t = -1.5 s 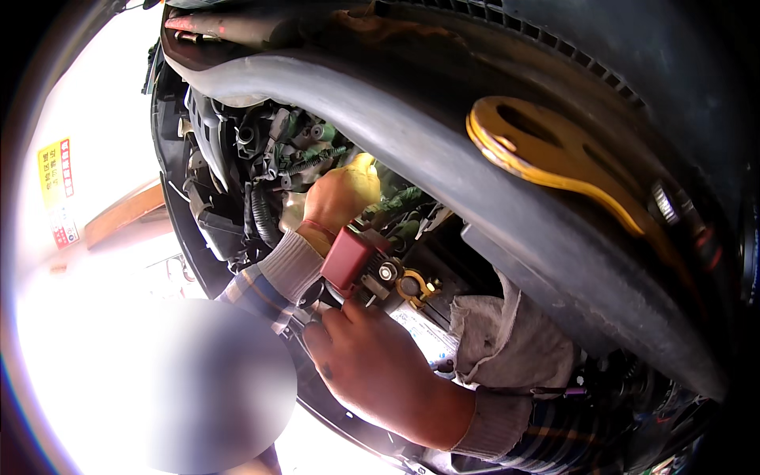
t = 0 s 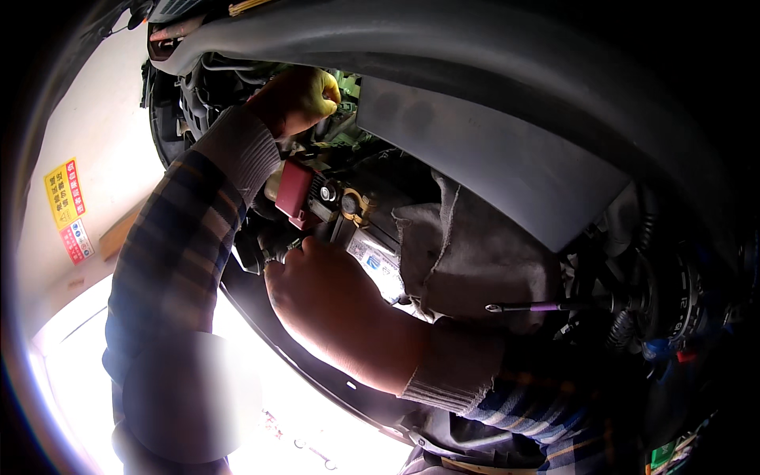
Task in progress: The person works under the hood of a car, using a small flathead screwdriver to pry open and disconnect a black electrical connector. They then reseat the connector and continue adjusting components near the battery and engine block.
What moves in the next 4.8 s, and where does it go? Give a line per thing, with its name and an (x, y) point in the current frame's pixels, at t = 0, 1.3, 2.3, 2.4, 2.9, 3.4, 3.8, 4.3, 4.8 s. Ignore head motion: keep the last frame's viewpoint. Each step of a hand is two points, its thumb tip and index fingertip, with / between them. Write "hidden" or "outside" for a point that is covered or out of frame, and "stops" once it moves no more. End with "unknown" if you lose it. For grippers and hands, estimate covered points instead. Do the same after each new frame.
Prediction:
black flashlight: (280, 243) (283, 250) (281, 252) (281, 252) (285, 253) (284, 249) (283, 252) (285, 252) (281, 262)
left hand: (334, 107)/(335, 103) (333, 109)/(333, 105) (331, 114)/(333, 106) (331, 113)/(331, 104) (331, 112)/(332, 102) (330, 117)/(334, 101) (322, 124)/(334, 110) (309, 119)/(331, 108) (301, 121)/(327, 89)
right hand: (297, 289)/(300, 284) (298, 293)/(300, 286) (296, 297)/(295, 289) (296, 298)/(295, 290) (295, 301)/(297, 295) (298, 301)/(299, 294) (302, 304)/(304, 295) (304, 300)/(308, 294) (307, 292)/(309, 286)

